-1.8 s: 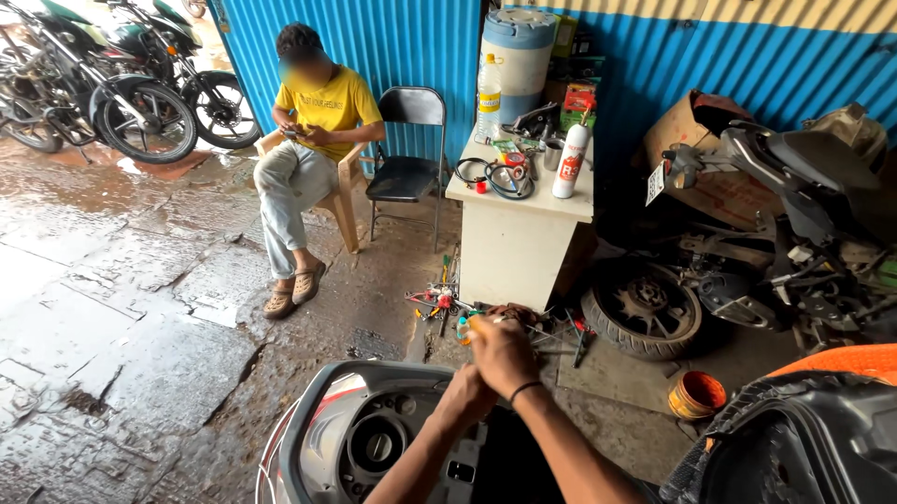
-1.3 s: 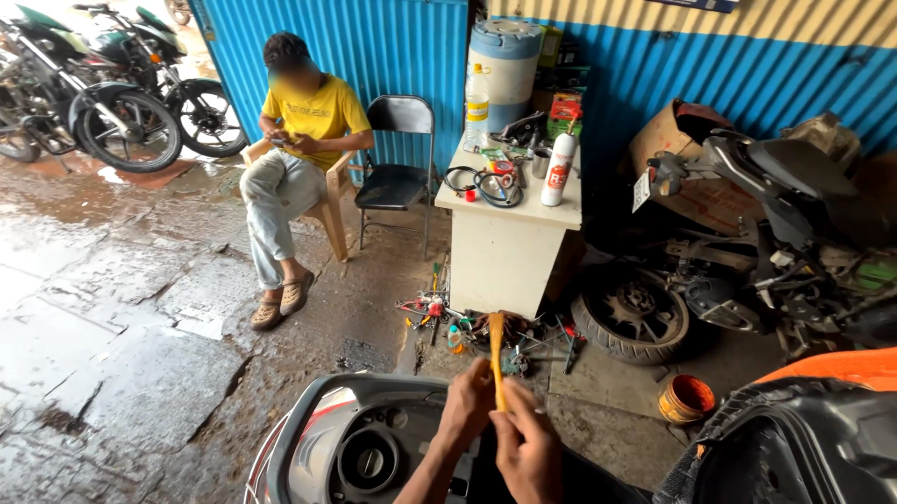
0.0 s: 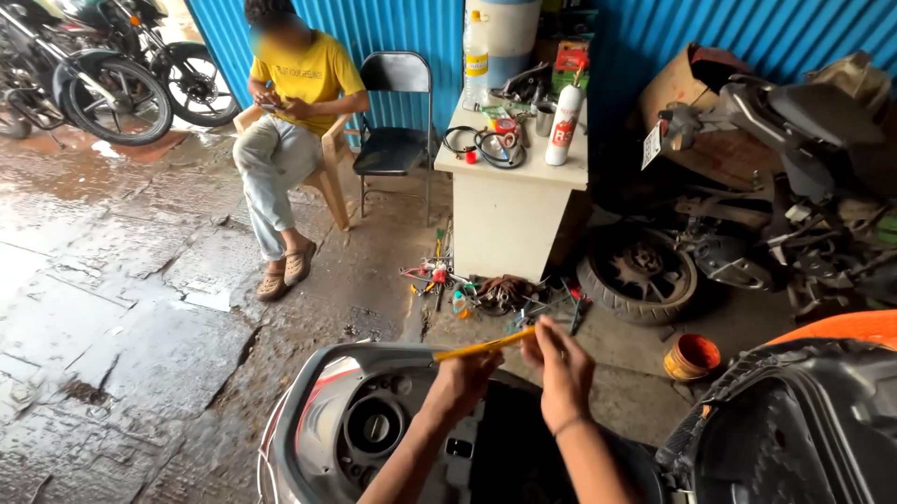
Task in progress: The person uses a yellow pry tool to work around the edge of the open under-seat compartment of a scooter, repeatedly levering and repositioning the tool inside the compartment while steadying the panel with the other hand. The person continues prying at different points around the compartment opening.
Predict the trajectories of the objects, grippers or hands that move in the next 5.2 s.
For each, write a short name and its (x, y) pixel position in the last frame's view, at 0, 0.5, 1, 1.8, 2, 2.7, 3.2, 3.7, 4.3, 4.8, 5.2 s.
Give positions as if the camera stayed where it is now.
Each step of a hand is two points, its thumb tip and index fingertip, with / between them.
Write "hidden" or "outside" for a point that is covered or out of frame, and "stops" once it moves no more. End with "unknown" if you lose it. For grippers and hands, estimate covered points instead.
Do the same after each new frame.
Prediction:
yellow T-handle socket wrench: (485, 346) (493, 329) (488, 336) (496, 322) (476, 349) (481, 349) (496, 344) (504, 341) (498, 362) (461, 359) (280, 453)
left hand: (493, 362)/(492, 358) (474, 369)/(477, 362) (493, 359)/(489, 352) (487, 365)/(486, 359) (491, 364)/(490, 357) (498, 373)/(502, 368) (502, 381)/(505, 368) (509, 373)/(509, 360) (512, 392)/(510, 380) (467, 388)/(479, 366) (331, 432)/(330, 420)
right hand: (540, 331)/(538, 320) (431, 381)/(439, 367) (506, 372)/(509, 361) (446, 360)/(464, 360) (481, 335)/(502, 348) (479, 338)/(502, 347) (476, 339)/(501, 339) (489, 353)/(507, 366) (492, 380)/(515, 398) (491, 440)/(501, 453) outside

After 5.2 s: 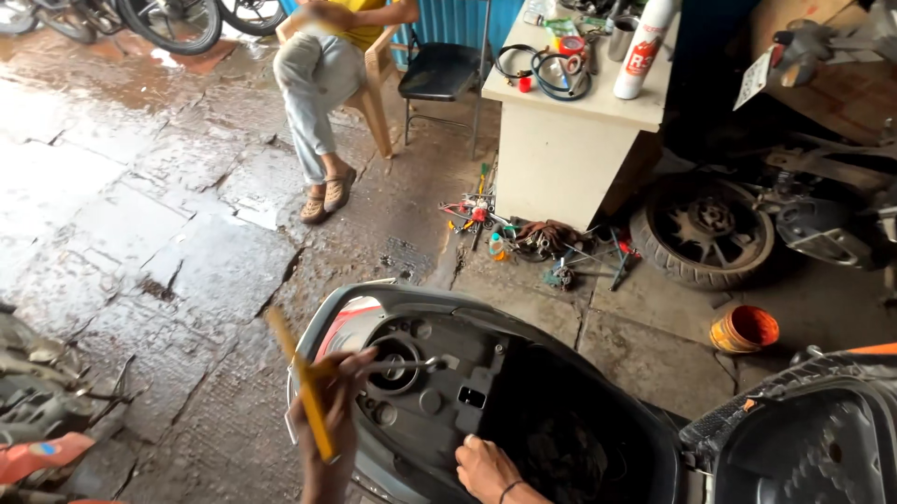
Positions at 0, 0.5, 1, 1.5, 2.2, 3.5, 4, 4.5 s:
yellow T-handle socket wrench: (306, 381) (292, 452) (309, 434) (336, 395) (543, 465) (617, 486) (620, 483) (619, 470)
left hand: (354, 367)/(356, 355) (326, 441)/(328, 432) (344, 427)/(346, 419) (370, 399)/(373, 395) (544, 459)/(562, 459) (642, 474)/(633, 471) (649, 466)/(640, 464) (640, 454)/(636, 454)
right hand: (460, 468)/(467, 463) (509, 351)/(507, 340) (494, 348)/(502, 342) (559, 411)/(563, 417) (608, 471)/(570, 474) (613, 483)/(609, 472) (614, 478)/(611, 467) (619, 465)/(612, 460)

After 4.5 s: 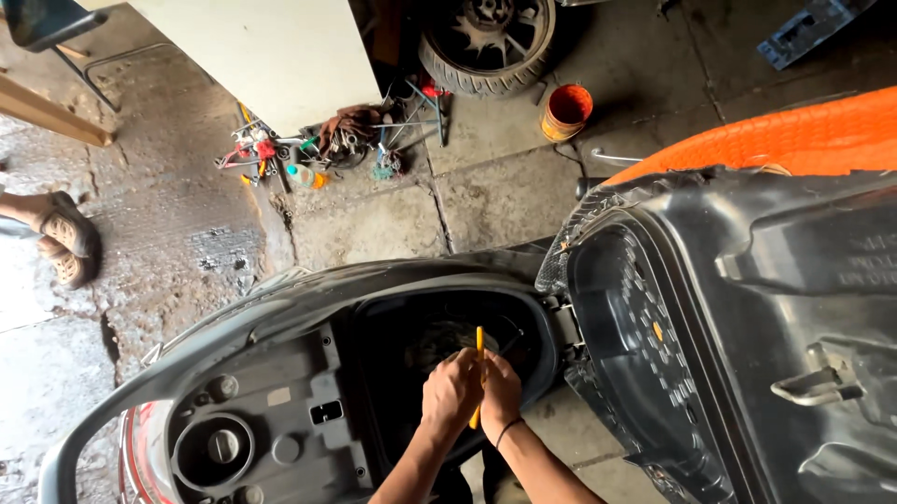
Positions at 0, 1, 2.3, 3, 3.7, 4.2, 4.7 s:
yellow T-handle socket wrench: (479, 372) hidden (524, 363) (483, 374) (485, 357) (487, 345) (483, 343)
left hand: (479, 362)/(479, 360) (507, 331)/(492, 333) (494, 342)/(498, 337) (500, 381)/(503, 363) (488, 354)/(480, 363) (490, 349)/(478, 361) (492, 348)/(477, 364)
right hand: (487, 355)/(480, 353) (457, 368)/(456, 375) (504, 351)/(506, 368) (459, 309)/(473, 312) (454, 309)/(477, 314) (452, 304)/(476, 306) (450, 305)/(472, 308)

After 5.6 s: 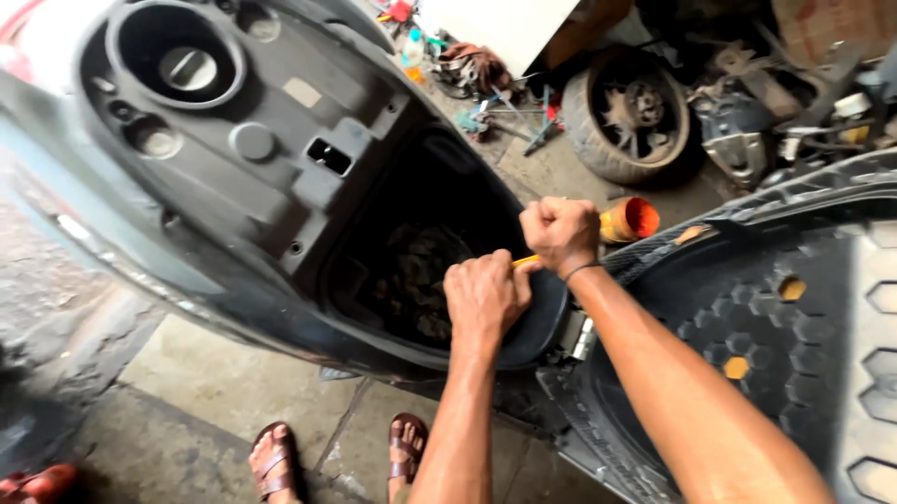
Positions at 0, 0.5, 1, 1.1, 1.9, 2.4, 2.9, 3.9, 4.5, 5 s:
yellow T-handle socket wrench: (524, 262) (524, 268) (521, 256) (519, 251) (509, 239) (510, 238) (470, 300) (439, 343) (456, 256) (490, 262)
left hand: (532, 260)/(503, 278) (533, 261)/(501, 273) (529, 261)/(488, 273) (531, 261)/(489, 273) (523, 245)/(489, 257) (529, 241)/(490, 256) (483, 273)/(455, 285) (452, 366)/(442, 340) (450, 269)/(443, 256) (475, 273)/(472, 267)
right hand: (529, 199)/(547, 225) (541, 201)/(551, 224) (594, 191)/(569, 215) (596, 189)/(566, 214) (574, 172)/(553, 200) (548, 181)/(547, 196) (413, 196)/(414, 198) (633, 238)/(598, 251) (552, 331)/(540, 335) (559, 343)/(546, 343)

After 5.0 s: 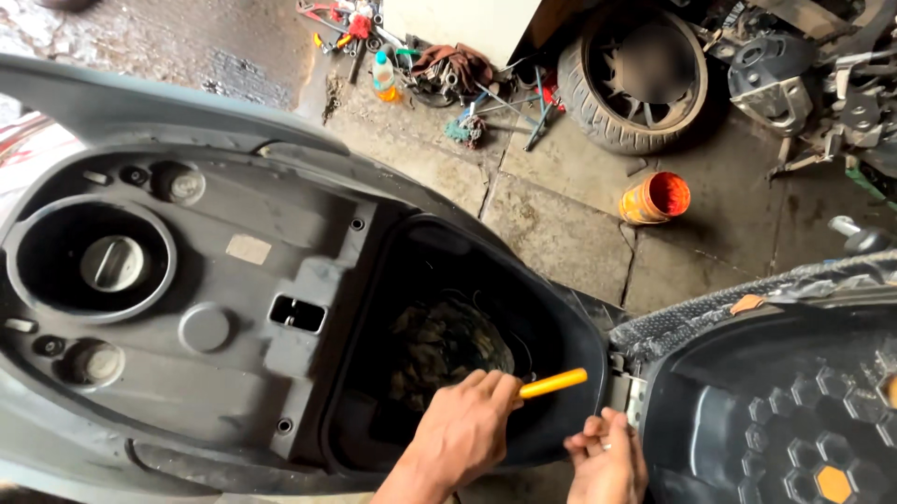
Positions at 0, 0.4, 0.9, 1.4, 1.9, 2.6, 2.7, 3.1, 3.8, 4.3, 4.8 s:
yellow T-handle socket wrench: (530, 389) (513, 376) (559, 350) (560, 392) (531, 396) (528, 361) (541, 354) (536, 367) (534, 383) (531, 374) (532, 369)
left hand: (515, 407)/(510, 401) (503, 391)/(494, 387) (538, 376)/(537, 359) (594, 423)/(560, 373) (547, 432)/(531, 404) (510, 346)/(504, 324) (514, 367)/(515, 331) (517, 373)/(514, 355) (533, 366)/(503, 379) (512, 347)/(492, 355) (505, 401)/(522, 360)
right hand: (619, 419)/(603, 415) (631, 405)/(614, 399) (632, 346)/(603, 331) (533, 318)/(521, 303) (535, 357)/(532, 349) (544, 357)/(514, 348) (550, 351)/(524, 332) (527, 369)/(514, 352) (493, 380)/(518, 345) (542, 373)/(533, 359) (543, 371)/(531, 345)

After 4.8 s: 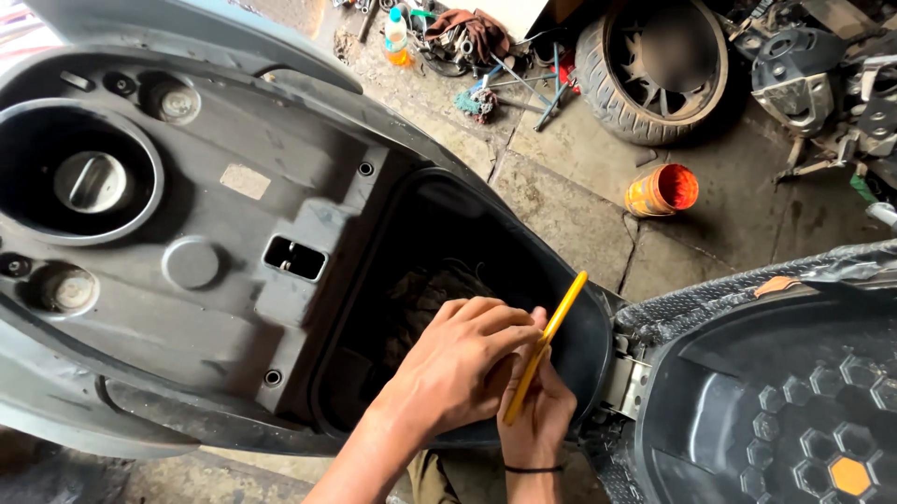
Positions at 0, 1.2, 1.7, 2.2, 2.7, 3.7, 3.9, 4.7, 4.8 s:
yellow T-handle socket wrench: (544, 344) (523, 378) (525, 387) (522, 394) (524, 350) (540, 376) (529, 373) (519, 374) (508, 351)
left hand: (517, 372)/(539, 330) (388, 241)/(392, 189) (389, 240)/(390, 196) (391, 237)/(389, 207) (398, 236)/(396, 214) (401, 224)/(400, 215) stops
right hand: (551, 350)/(541, 323) (544, 361)/(542, 347) (546, 362)/(544, 347) (537, 371)/(538, 349) (540, 349)/(546, 333) (572, 358)/(560, 338) (542, 362)/(549, 342) (556, 357)/(546, 337) (536, 359)/(536, 336)

